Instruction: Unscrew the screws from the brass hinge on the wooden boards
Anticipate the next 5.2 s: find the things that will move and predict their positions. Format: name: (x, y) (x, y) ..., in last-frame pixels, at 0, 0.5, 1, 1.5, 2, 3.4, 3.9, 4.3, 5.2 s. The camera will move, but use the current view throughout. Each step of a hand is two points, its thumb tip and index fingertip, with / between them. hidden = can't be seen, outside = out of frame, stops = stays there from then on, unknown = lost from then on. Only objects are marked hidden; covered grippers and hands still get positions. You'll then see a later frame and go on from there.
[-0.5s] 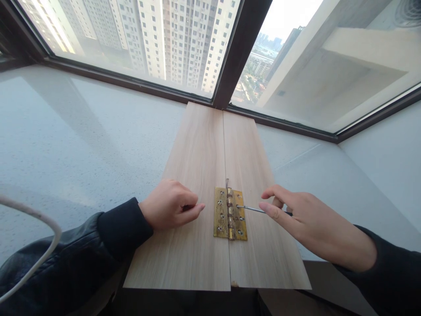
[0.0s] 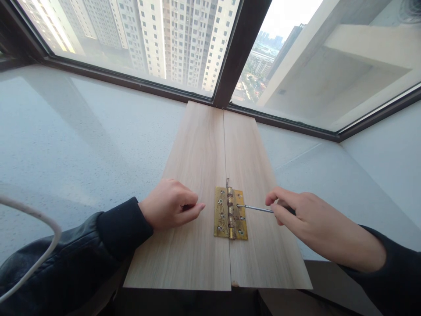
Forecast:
black-handled screwdriver: (276, 212) (277, 243) (277, 243) (299, 255) (260, 210) (243, 175) (244, 174) (242, 173) (261, 181)
small metal screw: (241, 206) (242, 206) (242, 206) (242, 206) (242, 206) (230, 181) stops
right hand: (274, 204)/(270, 210) (259, 217)/(259, 211) (273, 207)/(275, 209) (285, 242)/(297, 261) (243, 202)/(258, 219) (234, 178)/(229, 179) (232, 177)/(230, 179) (230, 177)/(230, 180) (253, 182)/(244, 176)

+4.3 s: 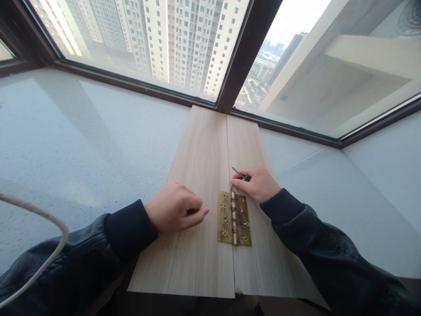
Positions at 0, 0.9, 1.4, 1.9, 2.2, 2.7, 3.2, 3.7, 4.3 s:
black-handled screwdriver: (245, 177) (264, 186) (299, 239) (294, 251) (284, 232) (278, 225) (275, 225) (273, 223) (272, 219)
right hand: (233, 181)/(233, 184) (256, 186)/(247, 180) (302, 227)/(287, 230) (301, 248)/(298, 246) (288, 231)/(287, 230) (273, 224)/(285, 229) (259, 220)/(287, 234) (264, 221)/(296, 233) (270, 218)/(272, 212)

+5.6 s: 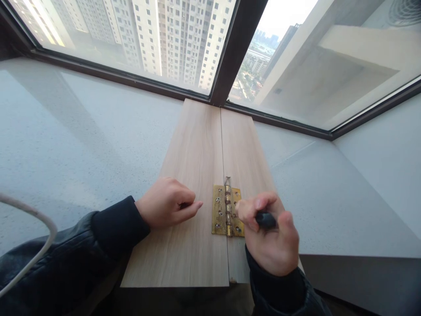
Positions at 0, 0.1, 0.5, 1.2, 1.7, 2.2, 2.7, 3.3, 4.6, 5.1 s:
black-handled screwdriver: (259, 219) (264, 215) (260, 213) (258, 209) (261, 214) (272, 221) (267, 210) (265, 216) (263, 210) (263, 212)
right hand: (284, 208)/(260, 211) (280, 215)/(266, 212) (282, 208)/(258, 205) (281, 202)/(263, 200) (281, 216)/(274, 208) (295, 216)/(276, 215) (282, 205)/(269, 206) (286, 215)/(270, 208) (288, 199)/(260, 202) (289, 202)/(263, 206)

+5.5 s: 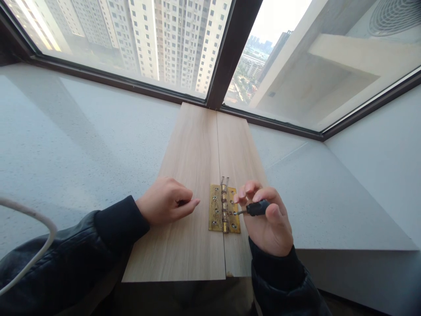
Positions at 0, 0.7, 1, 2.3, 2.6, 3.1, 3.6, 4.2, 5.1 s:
black-handled screwdriver: (253, 210) (257, 206) (260, 208) (257, 214) (250, 217) (263, 204) (234, 173) (240, 173) (236, 172)
small metal screw: (234, 213) (234, 214) (233, 213) (235, 213) (235, 213) (241, 201) (221, 178) (227, 181) (225, 181)
right hand: (275, 204)/(261, 203) (279, 194)/(261, 197) (290, 197)/(262, 203) (239, 206)/(250, 218) (237, 210)/(250, 224) (245, 197)/(241, 198) (225, 174)/(220, 175) (229, 174)/(227, 177) (228, 176)/(226, 180)

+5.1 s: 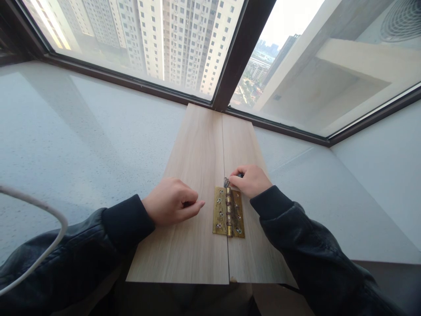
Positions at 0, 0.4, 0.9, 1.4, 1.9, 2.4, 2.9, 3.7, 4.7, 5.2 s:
black-handled screwdriver: (241, 176) (241, 176) (240, 176) (239, 174) (240, 173) (240, 173) (240, 173) (235, 170) (258, 181) (270, 227)
right hand: (233, 179)/(230, 182) (232, 178)/(229, 182) (229, 177)/(229, 181) (228, 176)/(229, 181) (228, 175)/(227, 178) (228, 175)/(228, 179) (229, 174)/(229, 179) (223, 175)/(223, 177) (255, 172)/(249, 170) (285, 228)/(282, 231)

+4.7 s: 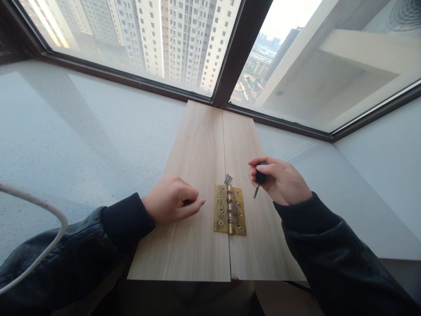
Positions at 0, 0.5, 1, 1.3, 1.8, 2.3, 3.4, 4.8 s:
black-handled screwdriver: (260, 178) (272, 225) (266, 244) (260, 249) (261, 239) (268, 261) (259, 246) (264, 234)
right hand: (256, 169)/(250, 167) (287, 226)/(285, 229) (282, 254)/(257, 242) (270, 260)/(260, 243) (266, 252)/(277, 240) (276, 286)/(264, 262) (275, 267)/(262, 245) (267, 244)/(271, 231)

